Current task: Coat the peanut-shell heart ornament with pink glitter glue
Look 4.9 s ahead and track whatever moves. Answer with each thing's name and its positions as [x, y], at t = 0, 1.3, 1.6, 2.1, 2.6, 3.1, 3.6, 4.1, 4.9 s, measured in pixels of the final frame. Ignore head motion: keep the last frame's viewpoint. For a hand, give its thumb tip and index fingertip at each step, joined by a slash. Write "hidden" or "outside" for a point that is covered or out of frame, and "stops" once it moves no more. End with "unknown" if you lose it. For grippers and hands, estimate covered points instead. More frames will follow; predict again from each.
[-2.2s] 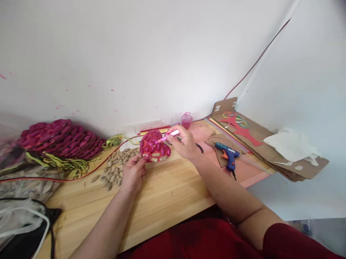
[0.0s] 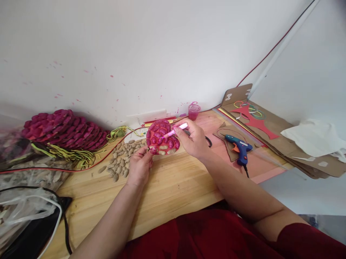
right hand: [175, 127]/[174, 129] [175, 127]/[175, 128] [175, 126]/[175, 128] [175, 127]/[175, 128] [175, 129]/[174, 129] [175, 130]/[174, 131] [171, 135]/[171, 136] stops

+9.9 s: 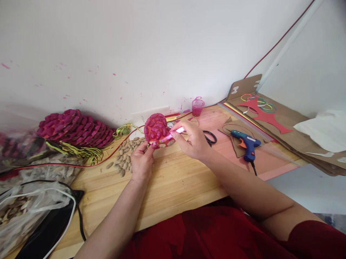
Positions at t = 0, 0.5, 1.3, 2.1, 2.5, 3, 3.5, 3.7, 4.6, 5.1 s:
pink peanut-shell ornament: [158, 131] [157, 132] [157, 130] [154, 129] [154, 129] [154, 128] [149, 128] [148, 128] [152, 128] [152, 129]
white and pink glue brush: [173, 134] [173, 134] [171, 136] [203, 94] [198, 98] [204, 96] [183, 115] [167, 129] [166, 136] [165, 140]
right hand: [173, 131]/[173, 133] [172, 133]/[172, 134] [171, 135]/[170, 136] [200, 96]/[202, 98] [196, 100]/[199, 101] [202, 96]/[203, 98] unknown

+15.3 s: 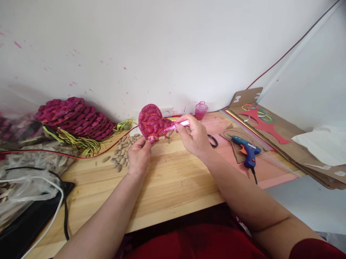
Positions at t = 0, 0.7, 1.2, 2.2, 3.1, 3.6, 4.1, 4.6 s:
white and pink glue brush: [177, 126] [177, 126] [177, 126] [205, 103] [191, 114] [180, 128] [183, 127] [183, 126]
right hand: [176, 123]/[176, 125] [176, 124]/[175, 125] [176, 124]/[176, 126] [202, 105]/[204, 106] [193, 108]/[193, 110] [178, 128]/[179, 127] [179, 126]/[180, 126] [181, 125]/[182, 125]

